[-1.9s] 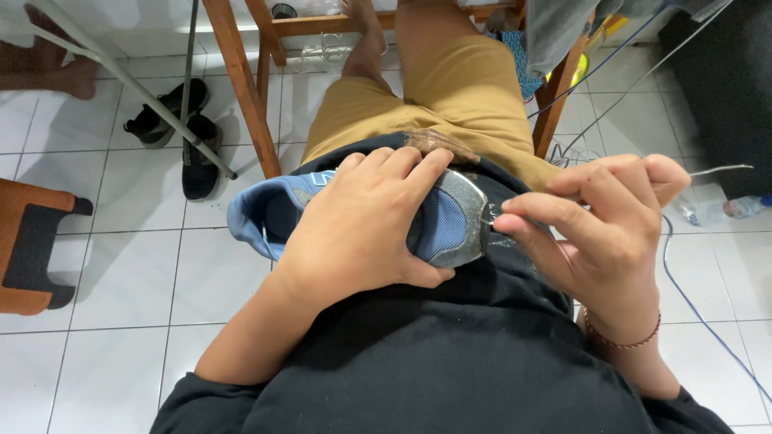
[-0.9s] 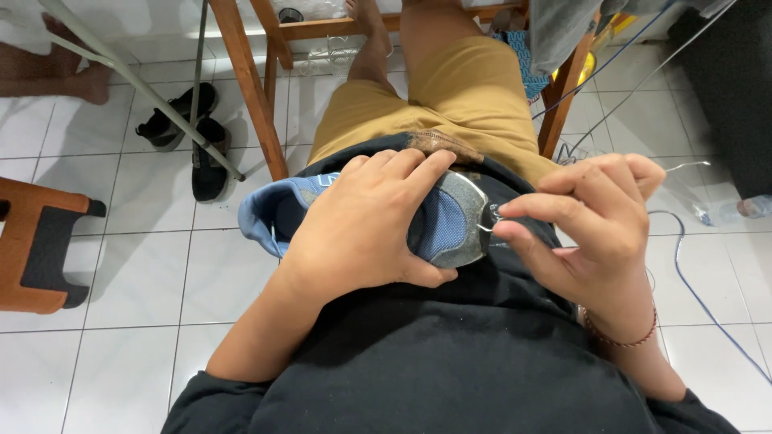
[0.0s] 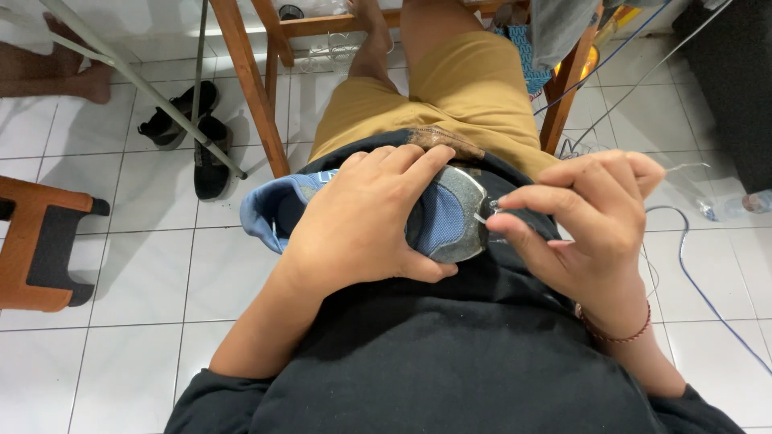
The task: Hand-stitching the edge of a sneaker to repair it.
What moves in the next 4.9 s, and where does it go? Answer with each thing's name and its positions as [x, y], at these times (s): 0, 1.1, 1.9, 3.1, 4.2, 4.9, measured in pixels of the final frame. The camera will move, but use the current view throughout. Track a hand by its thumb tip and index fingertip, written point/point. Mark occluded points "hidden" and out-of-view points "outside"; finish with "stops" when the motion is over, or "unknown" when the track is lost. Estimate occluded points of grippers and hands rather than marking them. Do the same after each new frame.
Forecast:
thin bent metal wire tool: [493, 211] [498, 210] [498, 215] [497, 224] stops

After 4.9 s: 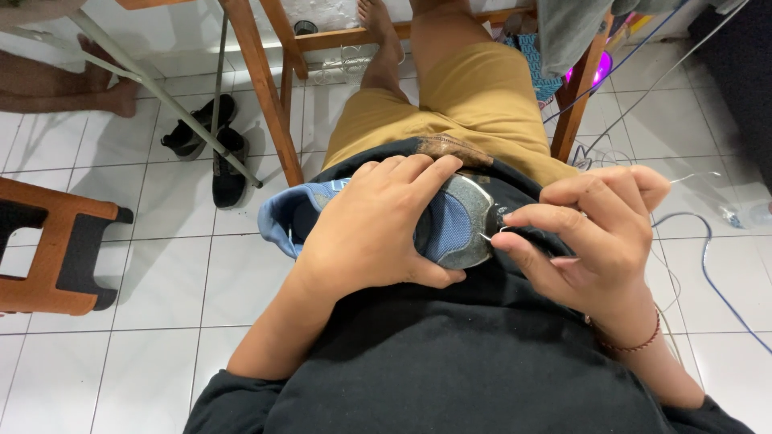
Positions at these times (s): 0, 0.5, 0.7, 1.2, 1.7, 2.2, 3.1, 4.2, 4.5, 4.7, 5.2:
blue and grey sneaker: [435, 223] [435, 223] [435, 224] [437, 224] [437, 224] [437, 223] [435, 231] [431, 245] stops
thin bent metal wire tool: [502, 229] [505, 227] [507, 221] [505, 217] [506, 213] [506, 211] [512, 217] [525, 257] [508, 258] stops
left hand: [460, 283]/[457, 164] [461, 283]/[456, 164] [461, 285]/[457, 163] [463, 285]/[458, 165] [463, 286]/[458, 166] [464, 284]/[458, 165] [458, 292]/[462, 173] [480, 288]/[478, 185] [477, 287]/[475, 182] stops
right hand: [497, 239]/[512, 220] [505, 235]/[520, 218] [503, 222]/[519, 217] [499, 221]/[519, 217] [498, 217]/[524, 216] [499, 218]/[523, 212] [505, 217]/[526, 211] [525, 267]/[530, 244] [508, 266]/[519, 245] stops

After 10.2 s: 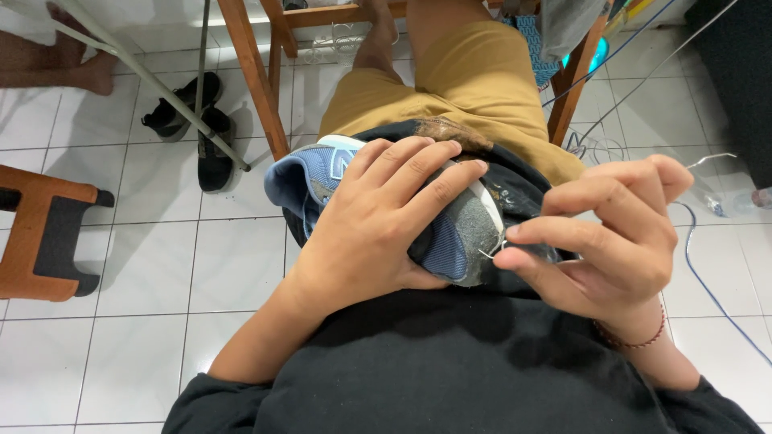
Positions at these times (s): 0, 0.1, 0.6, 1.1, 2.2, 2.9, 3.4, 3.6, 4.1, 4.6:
blue and grey sneaker: [432, 234] [431, 233] [430, 233] [430, 231] [430, 229] [431, 225] [430, 223] [429, 216] [431, 217] [427, 212]
thin bent metal wire tool: [503, 244] [508, 229] [509, 229] [509, 227] [507, 233] [505, 244] [511, 235] [510, 225] [505, 230] [514, 231]
left hand: [470, 272]/[476, 167] [474, 273]/[477, 167] [470, 274]/[476, 167] [475, 273]/[476, 165] [474, 273]/[474, 159] [461, 269]/[474, 157] [468, 273]/[474, 150] [469, 275]/[481, 141] [467, 273]/[484, 144] [465, 273]/[477, 135]
right hand: [504, 251]/[519, 224] [503, 245]/[519, 218] [505, 244]/[519, 218] [507, 243]/[520, 217] [505, 239]/[523, 225] [498, 253]/[524, 241] [506, 238]/[528, 224] [505, 228]/[527, 216] [499, 232]/[528, 231] [517, 231]/[533, 221]

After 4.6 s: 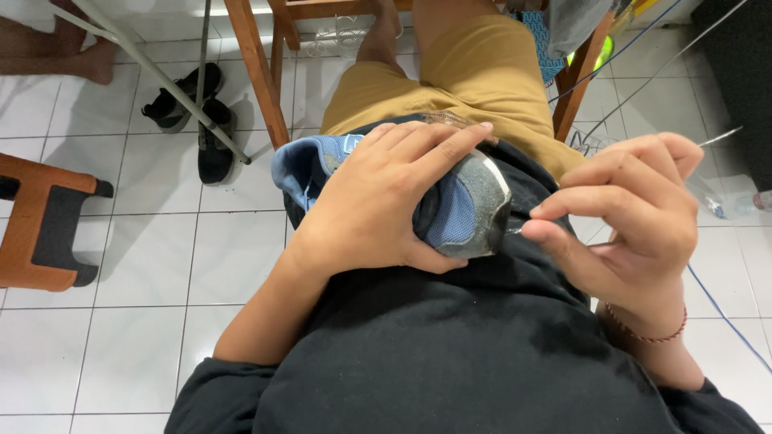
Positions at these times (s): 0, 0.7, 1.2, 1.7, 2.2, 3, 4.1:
blue and grey sneaker: [433, 205] [430, 204] [429, 204] [420, 225] stops
thin bent metal wire tool: [522, 225] [507, 238] [509, 239] [528, 258] [508, 254] [523, 237] [505, 251]
left hand: [470, 267]/[486, 127] [466, 263]/[479, 123] [462, 263]/[478, 123] [450, 299]/[458, 136] [456, 292]/[451, 154] stops
right hand: [525, 226]/[541, 215] [504, 248]/[524, 231] [504, 247]/[526, 232] [526, 277]/[538, 245] [501, 268]/[516, 241] [517, 241]/[539, 231] [503, 269]/[518, 240]

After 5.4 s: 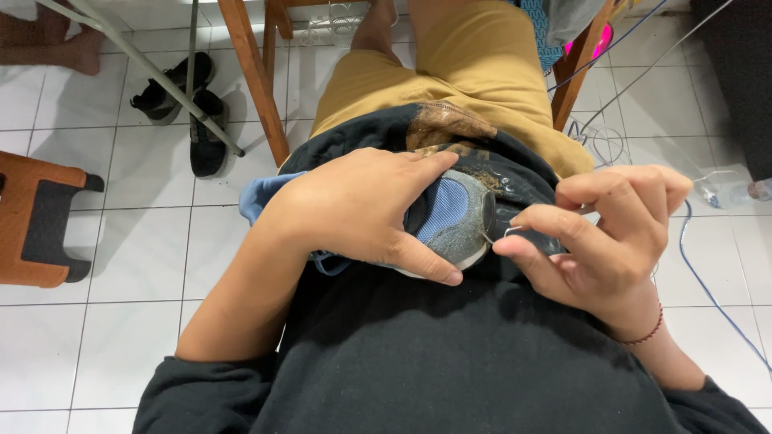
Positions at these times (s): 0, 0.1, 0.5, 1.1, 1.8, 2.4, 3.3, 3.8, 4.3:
thin bent metal wire tool: [508, 230] [512, 219] [506, 230] [505, 225] [507, 228] [508, 224] [511, 214] [506, 223] [507, 227]

